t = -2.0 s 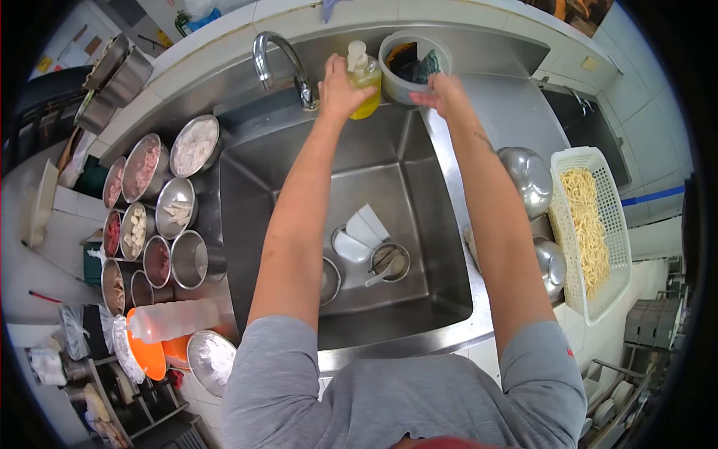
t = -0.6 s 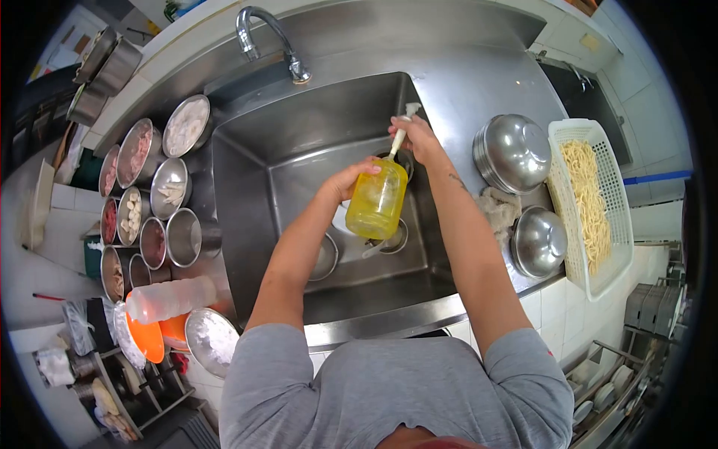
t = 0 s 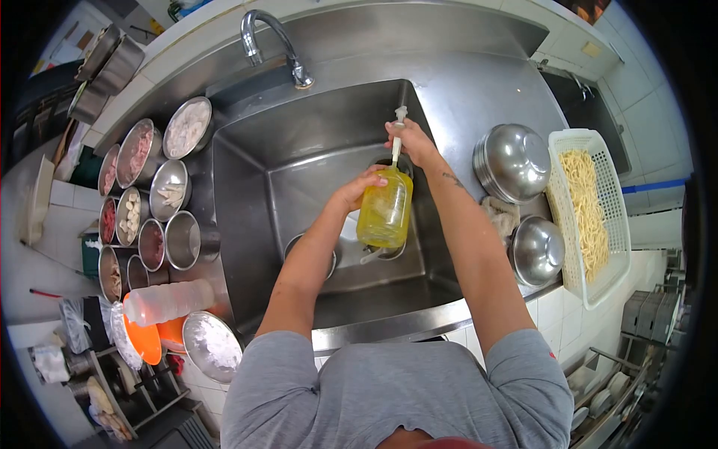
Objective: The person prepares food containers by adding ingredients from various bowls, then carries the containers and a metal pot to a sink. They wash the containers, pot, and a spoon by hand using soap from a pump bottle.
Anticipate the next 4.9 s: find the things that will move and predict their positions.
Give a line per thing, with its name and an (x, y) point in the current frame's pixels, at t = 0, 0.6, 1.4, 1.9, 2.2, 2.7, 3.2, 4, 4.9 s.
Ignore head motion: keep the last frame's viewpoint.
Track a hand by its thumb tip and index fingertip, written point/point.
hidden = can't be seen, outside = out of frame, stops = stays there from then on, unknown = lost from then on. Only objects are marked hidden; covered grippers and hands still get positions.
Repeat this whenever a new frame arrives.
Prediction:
yellow soap pump bottle: (385, 207) (386, 176) (331, 54) stops
round plastic sponge tub: (405, 167) (396, 173) (386, 178) (373, 178) (367, 188) (381, 175) stops
green scouring sponge: hidden hidden hidden hidden (367, 185) (333, 182) (300, 197) (324, 191) hidden
white plastic container: (357, 193) (357, 193) (357, 193) (357, 193) (347, 199) (335, 208) (325, 215) (314, 221) (315, 215)
left hand: (385, 182)/(392, 170) (395, 165)/(373, 111) (335, 50)/(308, 27) (387, 179)/(395, 175) (369, 195)/(371, 189) (322, 174)/(326, 171) (286, 187)/(290, 188) (321, 187)/(328, 191) (305, 168)/(301, 176)
right hand: (387, 124)/(390, 127) (387, 121)/(382, 126) (403, 170)/(403, 167) (393, 187)/(400, 170) (392, 180)/(383, 163) (371, 211)/(372, 208) (347, 223)/(353, 221) (357, 199)/(348, 204) (367, 188)/(362, 187)

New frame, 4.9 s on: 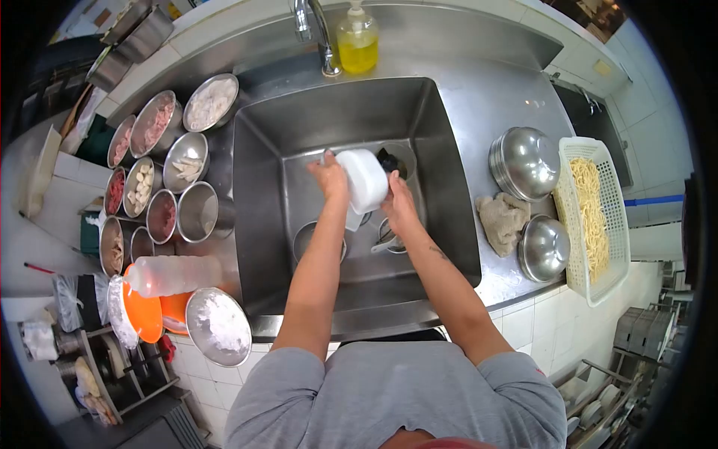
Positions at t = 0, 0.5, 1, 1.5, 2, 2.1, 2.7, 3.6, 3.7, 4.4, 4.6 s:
white plastic container: (361, 180) (392, 211) (436, 180) (431, 179) (395, 203) (391, 204) (390, 200) (388, 206) (389, 217) (391, 221) (395, 220)
left hand: (329, 151)/(322, 160) (376, 222)/(392, 210) (403, 170)/(398, 161) (399, 181)/(406, 169) (395, 233)/(406, 214) (385, 221)/(395, 203) (380, 213)/(386, 199) (378, 218)/(386, 203) (385, 235)/(392, 224) (365, 182)/(365, 195) (377, 182)/(373, 190)
right hand: (389, 175)/(383, 175) (395, 198)/(394, 198) (436, 186)/(441, 189) (436, 184)/(427, 185) (405, 197)/(403, 197) (408, 188)/(400, 194) (395, 192)/(391, 193) (396, 190)/(389, 198) (398, 193)/(390, 203) (404, 165)/(400, 192) (405, 167)/(401, 195)

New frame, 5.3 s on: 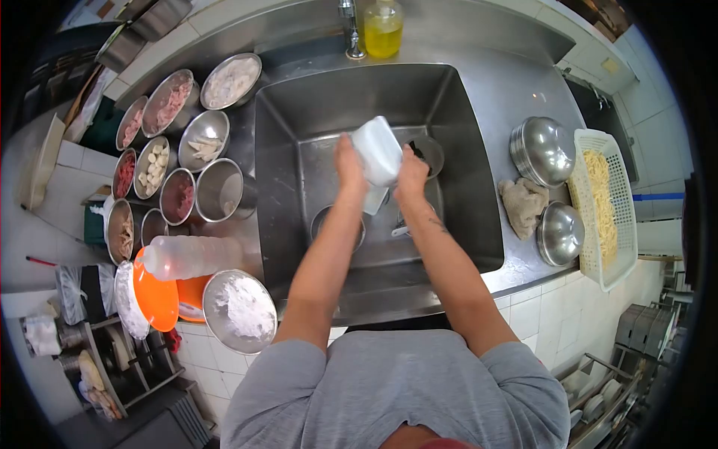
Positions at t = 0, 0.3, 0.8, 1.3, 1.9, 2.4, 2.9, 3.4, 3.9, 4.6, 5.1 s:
green scouring sponge: hidden (342, 185) (323, 188) (336, 208) hidden hidden hidden (415, 188) hidden hidden (417, 178)
white plastic container: (377, 152) (329, 151) (323, 155) stops
white plastic container: (375, 199) (375, 199) (373, 187) (377, 174) (391, 163) (414, 168) (404, 175) (416, 166) (404, 187) (402, 178) (408, 166)
left hand: (347, 135)/(357, 138) (335, 166)/(341, 167) (312, 173)/(314, 177) (335, 203)/(328, 195) (386, 172)/(383, 155) (424, 183)/(411, 162) (386, 156)/(376, 151) (418, 192)/(416, 184) (402, 207)/(412, 195) (401, 191)/(408, 182) (428, 179)/(426, 168)
right hand: (407, 143)/(396, 155) (339, 157)/(346, 165) (357, 209)/(361, 207) (364, 182)/(369, 178) (401, 162)/(394, 168) (428, 173)/(419, 172) (417, 173)/(406, 168) (428, 166)/(423, 162) (419, 175)/(414, 172) (415, 170)/(411, 174) (431, 162)/(413, 167)

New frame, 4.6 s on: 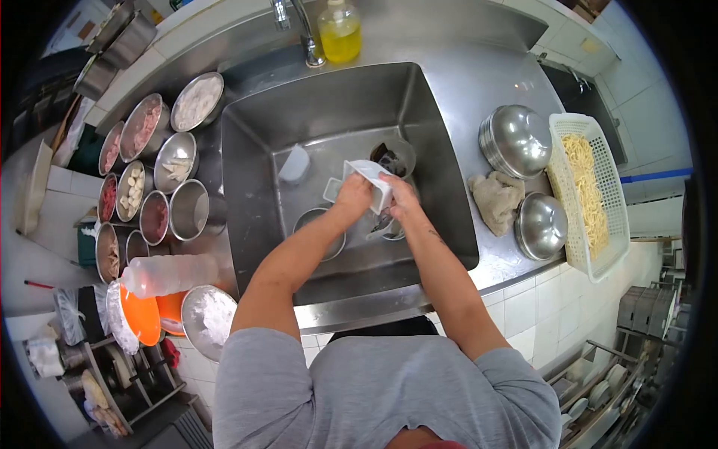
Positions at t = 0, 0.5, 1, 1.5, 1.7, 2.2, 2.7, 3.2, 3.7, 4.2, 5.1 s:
green scouring sponge: hidden (381, 182) (367, 194) (357, 204) (337, 199) (313, 213) (315, 182) (300, 177) (284, 171) (286, 177) (291, 185)
white plastic container: (369, 183) (371, 171) (375, 195) (362, 254) (355, 259) (355, 254) (343, 196) (342, 182) (311, 175) (339, 187) (304, 181)
white plastic container: (334, 191) (334, 191) (334, 191) (334, 191) (334, 191) (334, 191) hidden hidden hidden hidden (348, 186)
left hand: (369, 196)/(376, 186) (391, 182)/(390, 171) (387, 223)/(391, 209) (357, 204)/(354, 190) (338, 195)/(333, 184) (305, 208)/(300, 197) (322, 180)/(324, 181) (348, 185)/(338, 172) (288, 165)/(280, 171) (340, 198)/(340, 190) (306, 183)/(303, 177)
right hand: (380, 174)/(378, 178) (393, 164)/(378, 171) (386, 177)/(379, 182) (386, 188)/(389, 190) (365, 246)/(362, 245) (372, 253)/(375, 251) (362, 171)/(355, 186) (361, 180)/(347, 178) (331, 174)/(336, 167) (345, 165)/(341, 175) (361, 174)/(362, 177)

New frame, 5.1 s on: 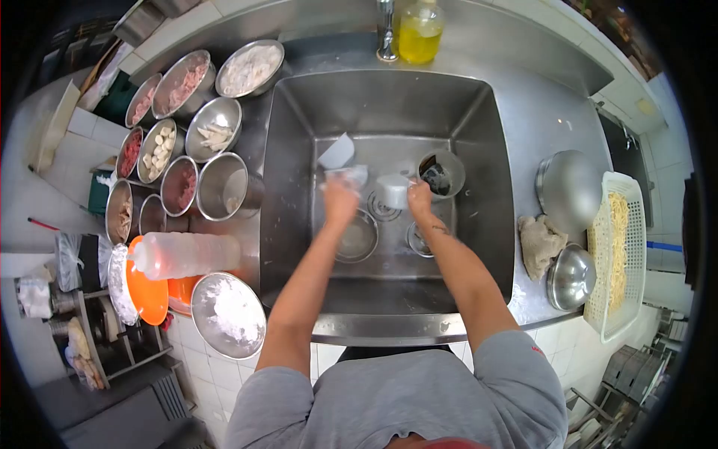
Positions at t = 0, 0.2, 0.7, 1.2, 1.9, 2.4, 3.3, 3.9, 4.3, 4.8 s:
green scouring sponge: (337, 180) (365, 169) (399, 180) (408, 193) (391, 167) (433, 215) (420, 216) (420, 212) stops
white plastic container: (393, 192) (393, 200) (419, 200) (429, 188) (408, 202) (415, 196) (406, 194) (410, 178) (400, 196) (408, 184)
left hand: (354, 182)/(351, 174) (375, 175)/(372, 168) (412, 185)/(393, 172) (414, 192)/(407, 176) (397, 167)/(397, 167) (433, 227)/(436, 213) (411, 228)/(417, 217) (421, 198)/(417, 186) (392, 213)/(399, 203) (421, 219)/(421, 195)
right hand: (408, 183)/(408, 186) (412, 188)/(410, 190) (433, 203)/(419, 196) (453, 186)/(440, 183) (456, 185)/(440, 202) (431, 187)/(422, 189) (425, 186)/(415, 190) (441, 178)/(426, 181) (416, 185)/(406, 186) (434, 182)/(409, 185)

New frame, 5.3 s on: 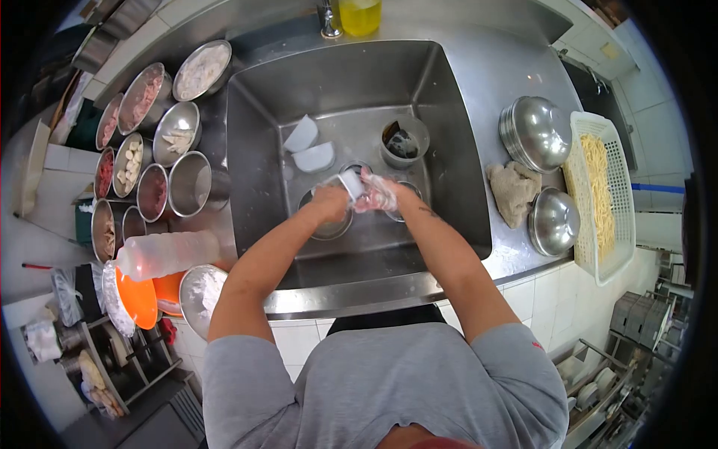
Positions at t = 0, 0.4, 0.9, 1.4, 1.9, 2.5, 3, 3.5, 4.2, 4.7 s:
green scouring sponge: hidden hidden hidden (337, 148) (298, 169) (339, 144) (400, 143) (404, 148) (410, 156) (386, 143)
white plastic container: (347, 186) (334, 214) (315, 223) (360, 195) (327, 160) (293, 125) stops
white plastic spoon: hidden (404, 199) (403, 195) (376, 137) (370, 129) (349, 172) (426, 171) (439, 168) (429, 156) (413, 166)
left hand: (336, 214)/(342, 197) (332, 201)/(332, 198) (330, 225)/(331, 219) (349, 155)/(344, 142) (304, 162)/(288, 167) (343, 150)/(332, 140) (403, 151)/(397, 134) (411, 143)/(403, 136) (420, 154)/(416, 149) (391, 154)/(386, 133)
right hand: (361, 173)/(351, 183) (403, 213)/(405, 211) (407, 205)/(415, 204) (372, 155)/(373, 161) (343, 143)/(342, 147) (345, 192)/(349, 194) (432, 188)/(434, 192) (439, 180)/(439, 181) (420, 189)/(422, 189) (415, 193)/(415, 198)

